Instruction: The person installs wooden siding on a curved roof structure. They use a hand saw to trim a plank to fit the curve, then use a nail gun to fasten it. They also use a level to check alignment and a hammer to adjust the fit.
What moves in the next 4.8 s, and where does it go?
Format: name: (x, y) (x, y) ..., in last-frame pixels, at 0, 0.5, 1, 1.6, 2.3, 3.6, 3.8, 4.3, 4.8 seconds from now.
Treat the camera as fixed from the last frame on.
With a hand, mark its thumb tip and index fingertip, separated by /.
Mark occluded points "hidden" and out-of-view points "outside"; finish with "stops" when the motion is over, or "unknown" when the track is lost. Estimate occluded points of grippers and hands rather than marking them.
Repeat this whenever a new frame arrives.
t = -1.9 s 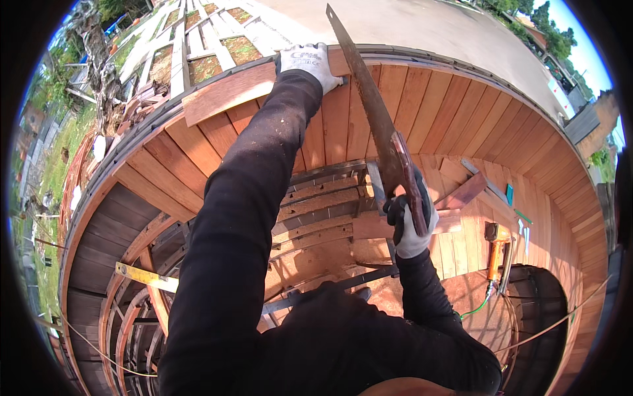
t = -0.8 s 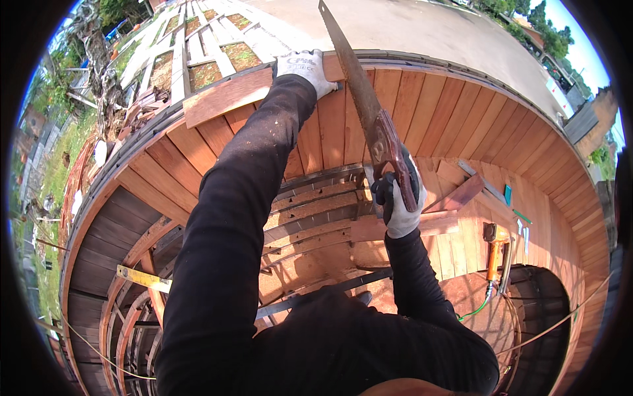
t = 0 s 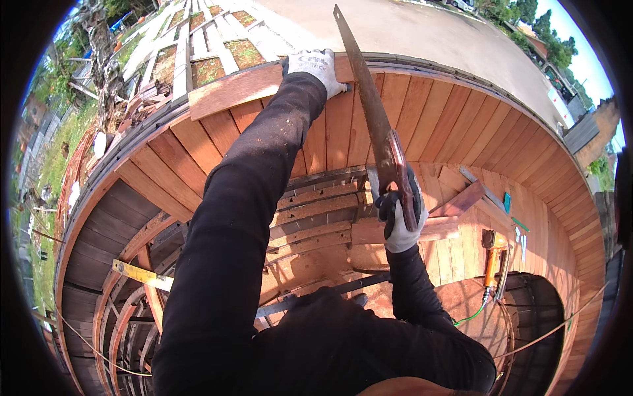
hand saw with wooden handle: (380, 127) (379, 116) (383, 119) (375, 106) (375, 97) (391, 158) (377, 93) (372, 91) (376, 102)
left hand: (345, 85)/(325, 56) (343, 86)/(324, 57) (338, 87)/(318, 56) (328, 90)/(311, 56) (332, 84)/(315, 54) (338, 88)/(319, 56) (340, 88)/(321, 57) (336, 89)/(319, 53) (336, 87)/(318, 53)
right hand: (396, 198)/(403, 173) (399, 189)/(406, 162) (395, 194)/(408, 165) (381, 172)/(397, 142) (394, 174)/(401, 154) (415, 236)/(416, 206) (402, 168)/(403, 153) (402, 169)/(401, 160) (399, 176)/(403, 152)

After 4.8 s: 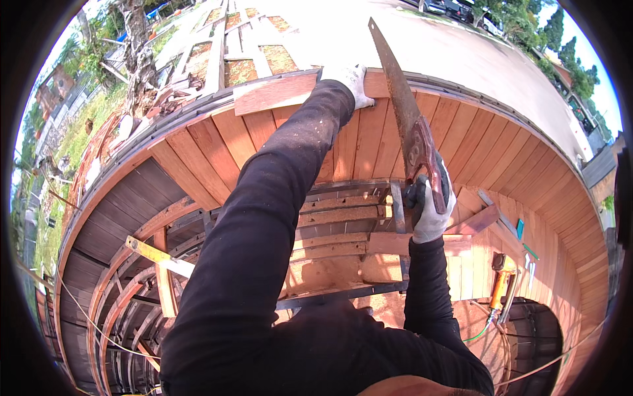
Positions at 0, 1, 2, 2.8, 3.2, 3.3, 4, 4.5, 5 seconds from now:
hand saw with wooden handle: (408, 117) (410, 119) (407, 129) (411, 147) (417, 186) (412, 140) (413, 147) (412, 150) (410, 127)
right hand: (424, 188)/(429, 167) (415, 196)/(425, 175) (415, 199)/(427, 175) (420, 209)/(429, 187) (424, 250)/(431, 223) (422, 211)/(431, 187) (426, 219)/(433, 194) (427, 224)/(436, 197) (421, 193)/(432, 171)

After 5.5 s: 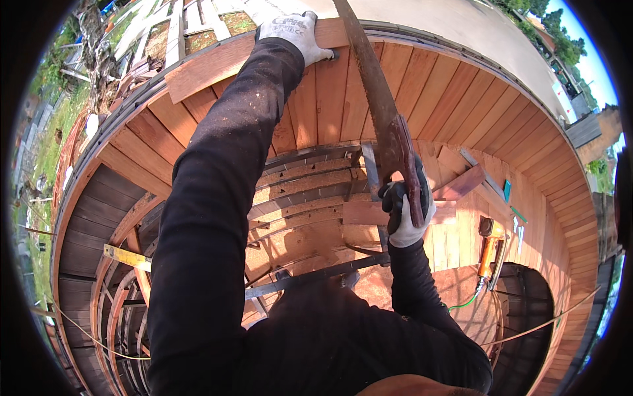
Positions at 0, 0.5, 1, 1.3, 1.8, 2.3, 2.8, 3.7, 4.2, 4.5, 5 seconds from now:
hand saw with wooden handle: (384, 111) (386, 101) (387, 103) (380, 73) (380, 63) (376, 51) (373, 53) (390, 110) (385, 113) (383, 127) (383, 118)
right hand: (403, 196)/(408, 164) (412, 192)/(415, 161) (417, 189)/(416, 162) (406, 156)/(413, 138) (408, 153)/(416, 131) (401, 136)/(408, 120) (399, 141)/(410, 115) (409, 178)/(417, 150) (404, 186)/(411, 157) (397, 200)/(408, 172) (400, 195)/(410, 158)

